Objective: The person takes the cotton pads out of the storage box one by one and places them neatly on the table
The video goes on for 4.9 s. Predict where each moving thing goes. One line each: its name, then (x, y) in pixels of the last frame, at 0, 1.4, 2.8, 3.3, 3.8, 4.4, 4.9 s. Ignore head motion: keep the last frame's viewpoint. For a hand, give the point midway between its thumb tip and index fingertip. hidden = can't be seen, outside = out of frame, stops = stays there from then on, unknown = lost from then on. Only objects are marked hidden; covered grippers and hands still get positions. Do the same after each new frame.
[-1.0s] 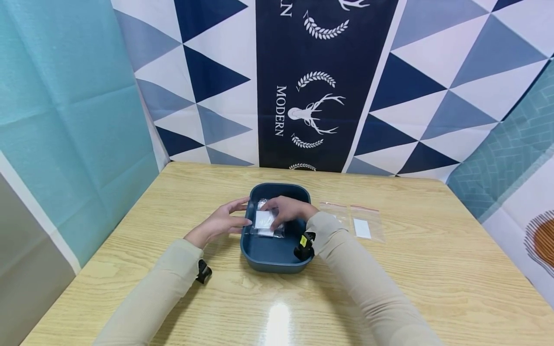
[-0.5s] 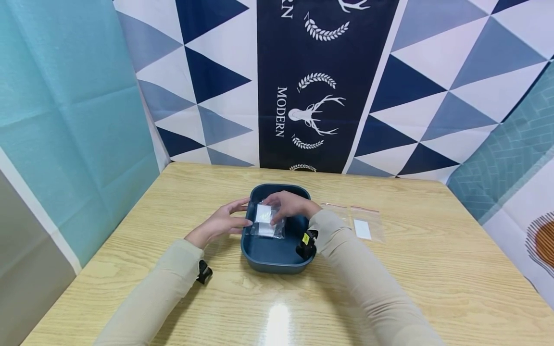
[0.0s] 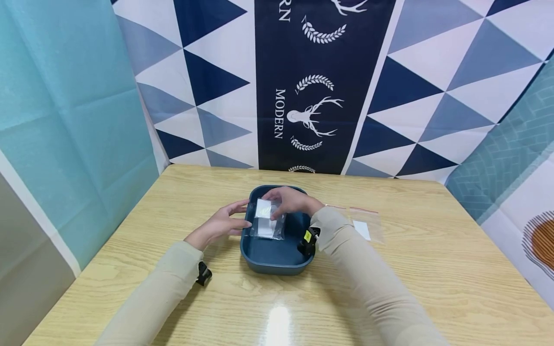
cotton pad in clear zip bag: (267, 208) (281, 196) (311, 187) (330, 192) (348, 194) (377, 202) (399, 212)
right hand: (275, 209) (287, 195) (316, 186) (334, 189) (353, 192) (382, 199) (402, 208)

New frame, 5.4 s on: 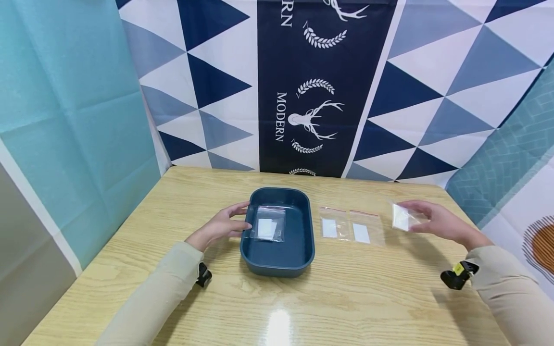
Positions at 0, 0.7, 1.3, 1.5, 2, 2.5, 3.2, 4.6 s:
cotton pad in clear zip bag: (404, 218) (398, 230) (394, 227) stops
right hand: (411, 216) (416, 229) (406, 224) (401, 219) (386, 212) (371, 202) (348, 189) (297, 173)

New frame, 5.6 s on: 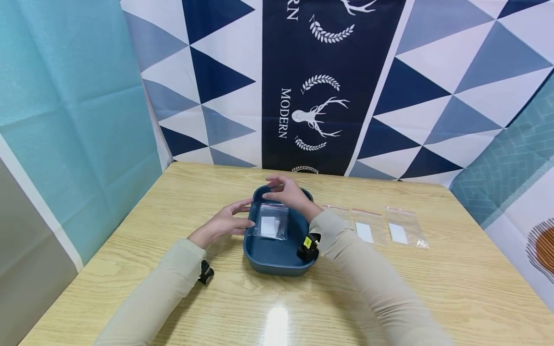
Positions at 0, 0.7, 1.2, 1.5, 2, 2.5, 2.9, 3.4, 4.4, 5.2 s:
cotton pad in clear zip bag: (272, 222) (272, 222) (271, 223) (271, 222) (270, 216) (271, 208) (273, 201) (277, 197) (308, 197) (332, 224)
right hand: (273, 187) (271, 209) (275, 224) (276, 226) (277, 220) (278, 211) (279, 203) (283, 197) (313, 198) (338, 224)

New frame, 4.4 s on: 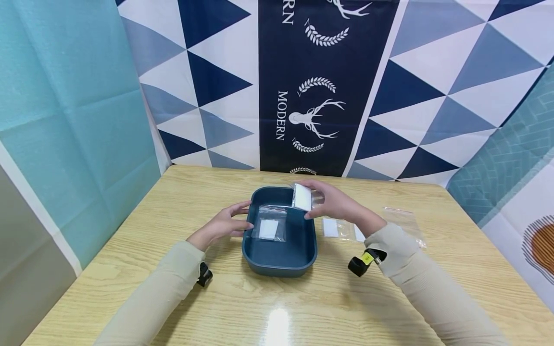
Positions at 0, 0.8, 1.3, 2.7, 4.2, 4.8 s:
cotton pad in clear zip bag: (305, 198) (329, 224) (341, 243) (335, 270) stops
right hand: (310, 199) (335, 224) (348, 246) (345, 250) (326, 211) (312, 200)

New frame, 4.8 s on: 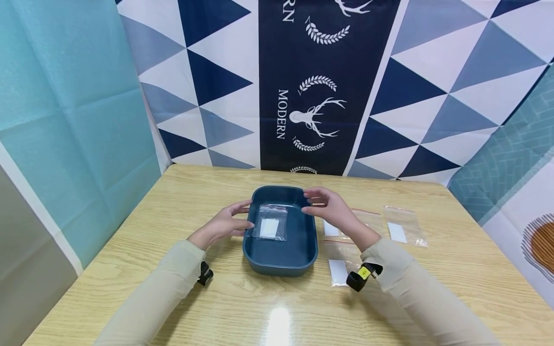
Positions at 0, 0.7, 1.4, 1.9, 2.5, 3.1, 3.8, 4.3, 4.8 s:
right hand: (312, 200) (295, 188) (278, 184) (274, 188) (272, 206) (275, 221) (278, 220) (279, 222) (280, 215)

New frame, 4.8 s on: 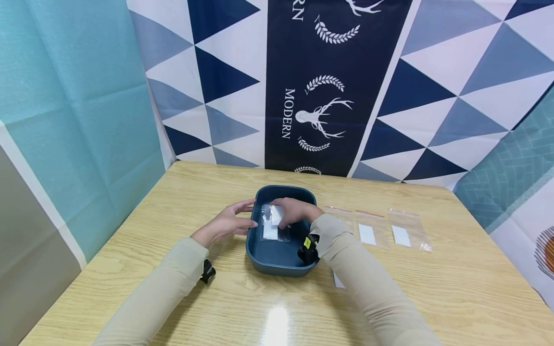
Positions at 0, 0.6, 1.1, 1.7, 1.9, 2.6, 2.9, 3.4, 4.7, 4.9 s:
cotton pad in clear zip bag: (274, 214) (275, 206) (281, 198) (291, 194) (296, 195) (317, 200) (330, 207) (349, 221) (391, 260) (391, 267)
right hand: (284, 215) (281, 207) (287, 199) (299, 195) (304, 195) (324, 200) (335, 207) (354, 222) (396, 260) (396, 268)

